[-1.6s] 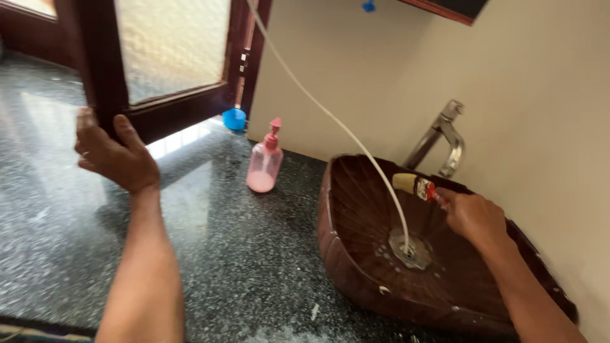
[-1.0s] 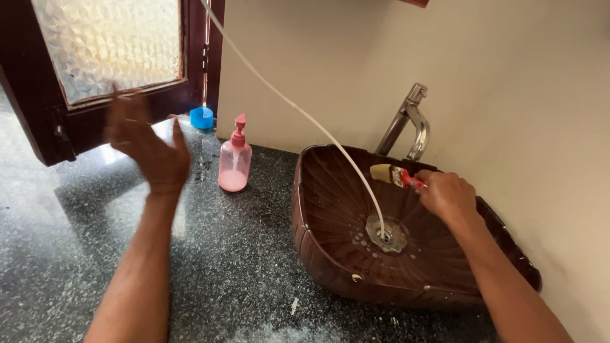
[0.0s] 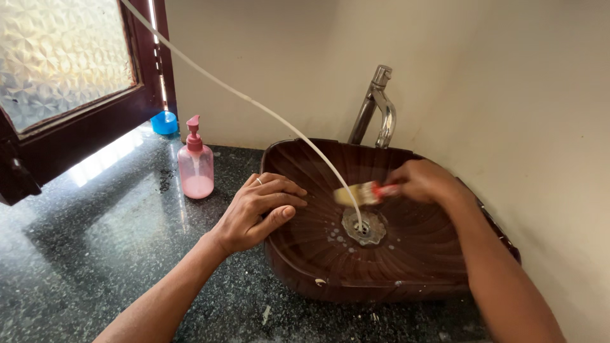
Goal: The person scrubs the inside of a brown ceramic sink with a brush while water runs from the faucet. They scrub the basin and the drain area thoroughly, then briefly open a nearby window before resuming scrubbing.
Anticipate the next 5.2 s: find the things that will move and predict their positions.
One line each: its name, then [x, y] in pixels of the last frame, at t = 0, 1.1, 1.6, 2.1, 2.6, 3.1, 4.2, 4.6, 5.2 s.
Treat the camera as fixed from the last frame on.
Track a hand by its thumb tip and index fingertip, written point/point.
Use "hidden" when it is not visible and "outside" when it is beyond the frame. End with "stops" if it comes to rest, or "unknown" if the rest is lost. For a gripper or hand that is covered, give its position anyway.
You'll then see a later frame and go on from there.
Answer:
red-handled paintbrush: [374, 192] [417, 162] [350, 177] [342, 188] [381, 181] [369, 189] [425, 185] [400, 184] [444, 188]
right hand: [390, 191]/[393, 183] [425, 173]/[425, 165] [371, 187]/[367, 174] [376, 199]/[362, 182] [409, 167]/[411, 162] [401, 169]/[401, 170] [415, 159]/[425, 155] [404, 160]/[404, 160] [439, 166]/[438, 161]

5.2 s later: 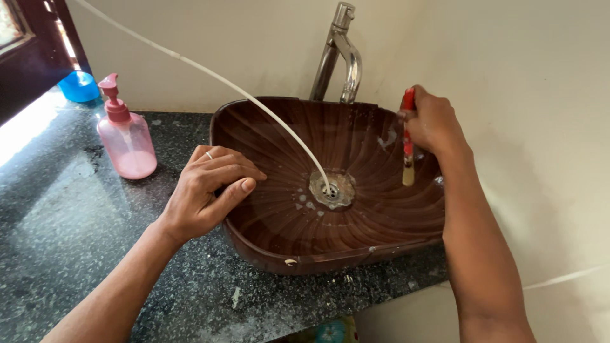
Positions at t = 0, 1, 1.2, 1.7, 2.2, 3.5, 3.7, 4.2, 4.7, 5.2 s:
red-handled paintbrush: [408, 141] [255, 161] [259, 162] [255, 142] [246, 135] [255, 153] [270, 142] [256, 166] [268, 159] [269, 155]
left hand: [250, 182]/[257, 178] [215, 153]/[199, 117] [209, 151]/[198, 119] [206, 149]/[205, 124] [214, 156]/[213, 127] [210, 153]/[211, 128] [212, 153]/[213, 129] stops
right hand: [403, 117]/[402, 112] [252, 156]/[252, 149] [266, 153]/[268, 145] [255, 158]/[260, 150] [278, 148]/[275, 151] [264, 146]/[276, 143] [269, 140]/[274, 140] [265, 158]/[274, 154] [267, 155]/[273, 148] [270, 145]/[278, 139]

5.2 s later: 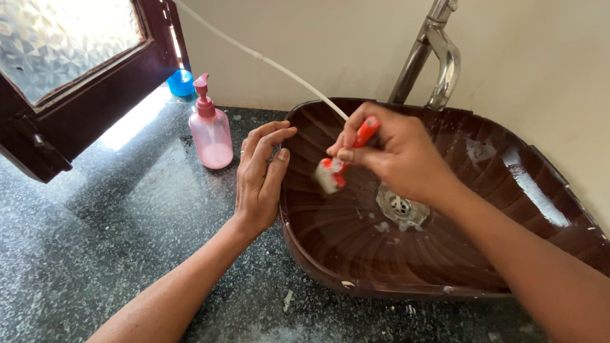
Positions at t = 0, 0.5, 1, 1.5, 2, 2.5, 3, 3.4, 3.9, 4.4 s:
red-handled paintbrush: [341, 162] [338, 168] [345, 178] [346, 190] [400, 229] [346, 170] [329, 172] [351, 142] [333, 165] [362, 148]
right hand: [344, 151]/[353, 146] [348, 151]/[356, 143] [346, 147]/[351, 139] [348, 165]/[353, 156] [366, 219]/[362, 209] [342, 162]/[342, 148] [341, 183]/[332, 180] [342, 181]/[327, 176] [351, 162]/[338, 160] [353, 167]/[351, 166]

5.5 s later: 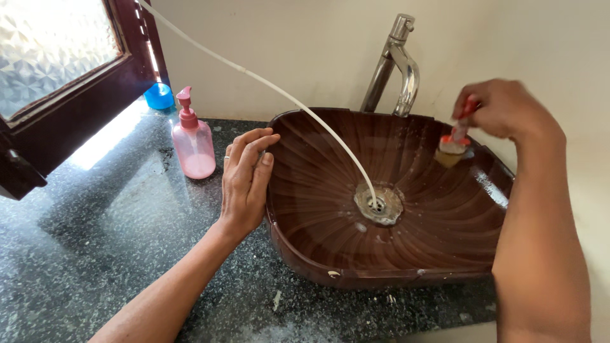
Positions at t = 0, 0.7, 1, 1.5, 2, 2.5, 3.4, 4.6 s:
red-handled paintbrush: [459, 131] [436, 134] [436, 133] [394, 155] [434, 130] [456, 116] [436, 126] [473, 125]
right hand: [467, 120]/[458, 119] [469, 122]/[458, 117] [462, 124]/[470, 114] [429, 154]/[430, 146] [465, 123]/[468, 115] [478, 112]/[492, 106] [452, 95]/[459, 81] [384, 106]/[387, 101]

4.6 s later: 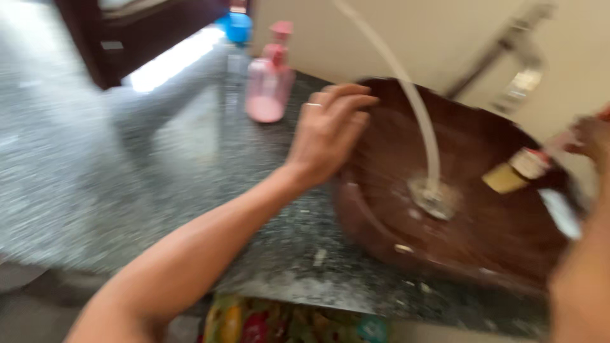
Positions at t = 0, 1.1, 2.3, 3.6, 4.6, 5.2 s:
red-handled paintbrush: [551, 151] [552, 142] [476, 201] [494, 208] [458, 231] [439, 187]
left hand: [362, 116]/[368, 99] [350, 115]/[360, 101] [345, 114]/[355, 99] stops
right hand: [457, 106]/[462, 101] [580, 119]/[588, 114] [497, 174]/[507, 170] [510, 216]/[508, 206] [482, 244]/[471, 237] [453, 202]/[453, 196]

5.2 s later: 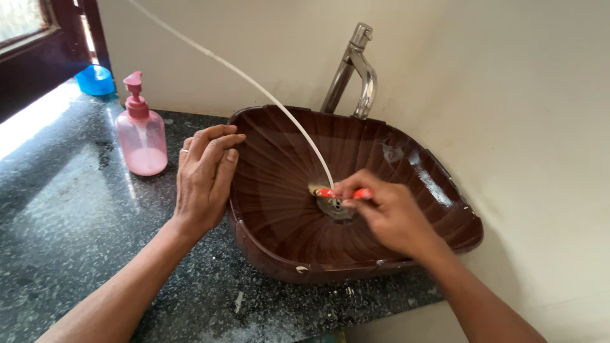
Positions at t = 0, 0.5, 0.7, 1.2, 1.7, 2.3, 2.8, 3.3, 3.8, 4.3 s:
red-handled paintbrush: [335, 193] [379, 207] [405, 243] [374, 205] [388, 191] [371, 155] [397, 158] [395, 131] [388, 122] [381, 113]
right hand: [349, 203]/[347, 199] [396, 204]/[397, 201] [420, 234]/[415, 233] [397, 200]/[396, 197] [407, 184]/[406, 183] [388, 133]/[390, 130] [408, 132]/[407, 131] [408, 114]/[411, 111] [403, 111]/[406, 105] [399, 107]/[404, 100]

